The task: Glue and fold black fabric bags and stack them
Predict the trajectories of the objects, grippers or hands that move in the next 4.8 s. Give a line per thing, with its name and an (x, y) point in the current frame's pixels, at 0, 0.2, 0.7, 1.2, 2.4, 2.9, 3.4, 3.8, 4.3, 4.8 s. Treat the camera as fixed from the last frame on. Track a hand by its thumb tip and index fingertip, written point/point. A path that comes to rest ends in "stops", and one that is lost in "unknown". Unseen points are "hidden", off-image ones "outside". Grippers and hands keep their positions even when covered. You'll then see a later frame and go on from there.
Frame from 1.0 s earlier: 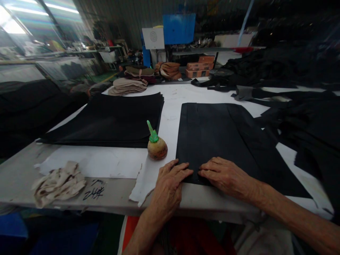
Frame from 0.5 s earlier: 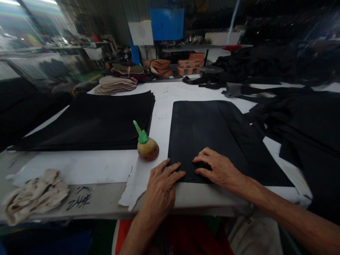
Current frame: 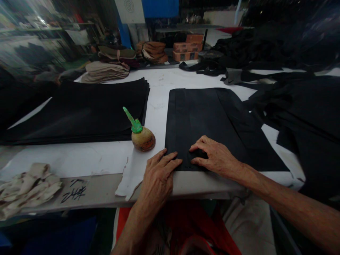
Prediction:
crumpled beige rag: (28, 191) (28, 191) (28, 191) (28, 191) hidden (263, 197) (244, 171) (296, 177) (198, 174) (191, 172)
left hand: (168, 167)/(181, 160) (169, 168)/(182, 161) (169, 167)/(182, 162) (161, 171)/(179, 164) unknown
right hand: (193, 160)/(190, 151) (193, 161)/(190, 152) (192, 159)/(192, 152) (190, 162)/(191, 153) (219, 202)/(209, 195) (277, 200)/(267, 185) (268, 176)/(248, 172) (302, 179)/(280, 165) (213, 180)/(194, 175) (196, 178)/(188, 177)

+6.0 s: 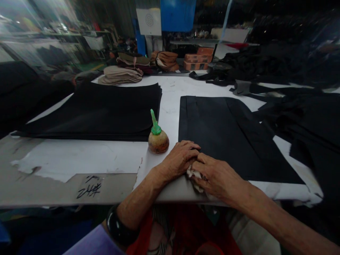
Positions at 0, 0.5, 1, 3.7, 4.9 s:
crumpled beige rag: (195, 178) (212, 181) (233, 181) (83, 158) (83, 158)
left hand: (197, 161)/(201, 159) (199, 160)/(203, 159) (199, 160)/(203, 160) (204, 190)/(221, 180) (192, 137)/(187, 127)
right hand: (196, 175)/(191, 173) (207, 172)/(210, 176) (221, 171)/(228, 178) (298, 173)/(279, 162) (275, 146)/(271, 148)

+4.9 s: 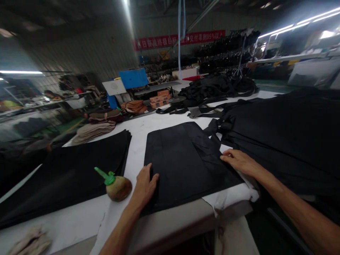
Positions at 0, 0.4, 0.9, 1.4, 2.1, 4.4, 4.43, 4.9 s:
black fabric bag: (183, 161) (182, 164) (182, 164) (178, 168) stops
crumpled beige rag: (31, 243) hidden hidden hidden hidden (216, 252) (228, 246) (234, 224)
left hand: (155, 173)/(151, 164) (156, 176)/(152, 167) (156, 182)/(155, 172) (208, 215)/(214, 200) (212, 215)/(217, 202) (187, 234)/(192, 226) (187, 234)/(192, 226) (224, 194)/(226, 191)
right hand: (222, 156)/(223, 158) (222, 157)/(222, 159) (225, 167)/(222, 162) (240, 181)/(229, 176) (244, 204)/(228, 202) outside/(213, 237) outside/(224, 231) (247, 235)/(224, 225)

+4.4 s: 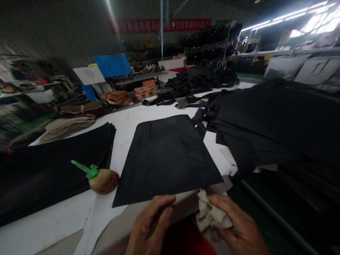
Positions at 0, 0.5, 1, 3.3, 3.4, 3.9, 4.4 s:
crumpled beige rag: (211, 215) (215, 194) (210, 194) outside outside (147, 199) (131, 200)
left hand: (174, 209)/(179, 203) (208, 174)/(209, 171) (207, 175)/(209, 171) outside/(60, 241) outside (111, 211)/(119, 192) (122, 178)/(134, 173)
right hand: (214, 221)/(206, 202) (226, 202)/(207, 197) (223, 200)/(204, 196) (170, 214)/(160, 207) (154, 208)/(140, 206) (151, 198)/(144, 188) (132, 201)/(132, 197)

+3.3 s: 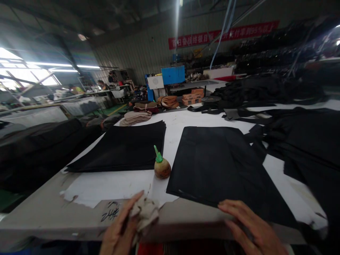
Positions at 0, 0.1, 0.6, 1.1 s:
crumpled beige rag: (144, 212) (114, 206) (201, 196) (181, 190)
left hand: (137, 210)/(139, 196) (113, 210)/(113, 194) (176, 192)/(179, 179) (180, 168)/(186, 168)
right hand: (229, 223)/(217, 210) (211, 208)/(198, 200) (207, 198)/(198, 186) (183, 192)/(182, 188)

